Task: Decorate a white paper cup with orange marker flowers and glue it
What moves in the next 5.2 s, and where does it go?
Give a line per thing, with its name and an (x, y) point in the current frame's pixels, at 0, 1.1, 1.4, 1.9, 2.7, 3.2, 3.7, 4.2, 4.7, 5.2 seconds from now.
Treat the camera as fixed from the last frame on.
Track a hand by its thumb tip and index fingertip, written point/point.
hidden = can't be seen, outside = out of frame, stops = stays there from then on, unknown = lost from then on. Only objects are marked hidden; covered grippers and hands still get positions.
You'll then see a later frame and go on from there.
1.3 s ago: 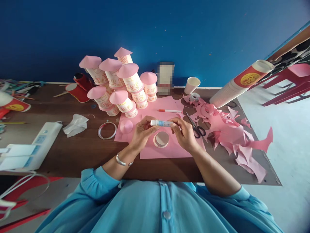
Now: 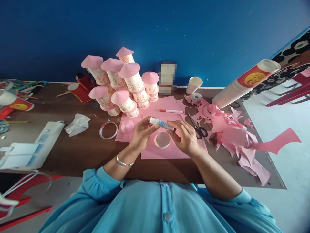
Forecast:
white and blue glue stick: (162, 124) (163, 122) (163, 122) (164, 122) (164, 122) (167, 125) (171, 118) (173, 115) (169, 117) (171, 115)
small clear glue stick cap: hidden hidden hidden hidden hidden hidden (143, 127) (152, 117) (158, 116) (162, 113)
left hand: (160, 124)/(156, 123) (161, 123)/(156, 124) (160, 123)/(155, 124) (161, 123)/(156, 125) (162, 124)/(155, 126) (166, 131)/(163, 124) (133, 130)/(132, 123) (153, 117)/(153, 115) (160, 118)/(158, 115) (159, 118)/(157, 108)
right hand: (168, 131)/(165, 123) (172, 127)/(170, 123) (169, 128)/(169, 119) (171, 127)/(169, 122) (170, 127)/(169, 122) (176, 123)/(170, 121) (181, 119)/(177, 118) (183, 117)/(179, 115) (176, 122)/(173, 119) (178, 117)/(176, 115)

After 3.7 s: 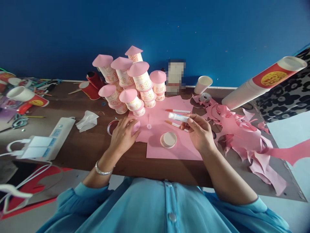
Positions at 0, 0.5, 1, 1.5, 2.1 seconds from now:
small clear glue stick cap: (149, 126) (159, 116) (166, 115) (170, 112) (175, 114)
left hand: (139, 129)/(139, 121) (160, 117)/(160, 114) (167, 117)/(166, 114) (166, 118)/(164, 107) (135, 128)/(136, 120)

